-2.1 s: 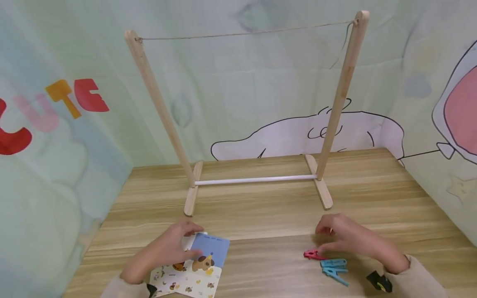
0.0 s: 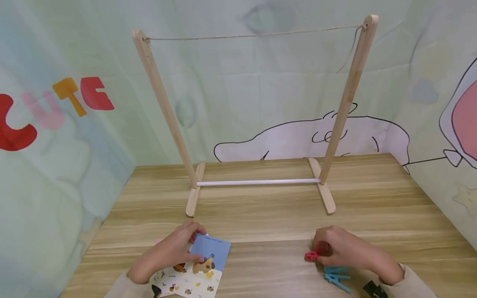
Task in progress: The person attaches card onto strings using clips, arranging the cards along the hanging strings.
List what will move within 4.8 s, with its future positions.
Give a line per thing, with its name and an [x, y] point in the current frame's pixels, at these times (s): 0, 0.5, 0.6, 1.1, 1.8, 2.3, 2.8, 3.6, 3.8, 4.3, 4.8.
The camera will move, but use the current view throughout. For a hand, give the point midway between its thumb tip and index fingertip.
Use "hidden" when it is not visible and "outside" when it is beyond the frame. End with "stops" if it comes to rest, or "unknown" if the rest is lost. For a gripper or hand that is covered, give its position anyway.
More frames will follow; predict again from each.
blue and white dog card: [204, 267] [204, 267] [204, 267] [203, 267] [202, 266] [202, 265] [202, 264] [201, 262] [201, 261] [202, 255] [203, 247]
red clothespin: [313, 256] [312, 253] [312, 252] [311, 250] [315, 246] [315, 242] [314, 241] [313, 237] [312, 236] [313, 232] [311, 227]
left hand: [198, 245] [198, 244] [198, 244] [196, 243] [194, 236] [193, 237] [192, 237] [188, 237] [189, 235] [188, 230] [187, 224]
right hand: [306, 254] [303, 251] [303, 251] [304, 247] [307, 243] [308, 240] [307, 239] [306, 235] [307, 234] [307, 230] [305, 224]

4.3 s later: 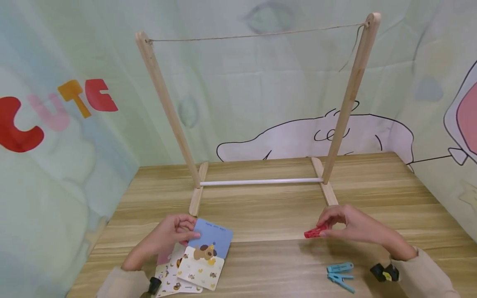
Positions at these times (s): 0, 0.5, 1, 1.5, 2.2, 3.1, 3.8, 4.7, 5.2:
blue and white dog card: [205, 254] [206, 246] [207, 236] [206, 230] [207, 219] [208, 210] [209, 202] [206, 190] [206, 185]
red clothespin: [315, 232] [314, 226] [312, 221] [311, 217] [312, 209] [306, 199] [298, 194] [295, 186] [291, 181]
left hand: [191, 230] [190, 224] [189, 216] [188, 211] [186, 203] [188, 195] [188, 188] [184, 178] [183, 172]
right hand: [310, 229] [308, 224] [306, 219] [305, 215] [308, 207] [300, 197] [293, 192] [290, 184] [285, 180]

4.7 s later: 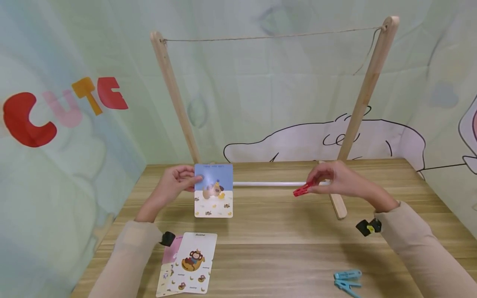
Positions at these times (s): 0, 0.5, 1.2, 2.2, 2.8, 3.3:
blue and white dog card: [213, 190] [214, 185] [212, 178] [209, 167] [209, 161] [208, 158]
red clothespin: [303, 190] [300, 184] [295, 178] [294, 169] [293, 164] [291, 159]
left hand: [192, 177] [191, 172] [189, 165] [186, 154] [186, 148] [186, 145]
right hand: [299, 187] [294, 183] [290, 176] [290, 168] [290, 163] [289, 158]

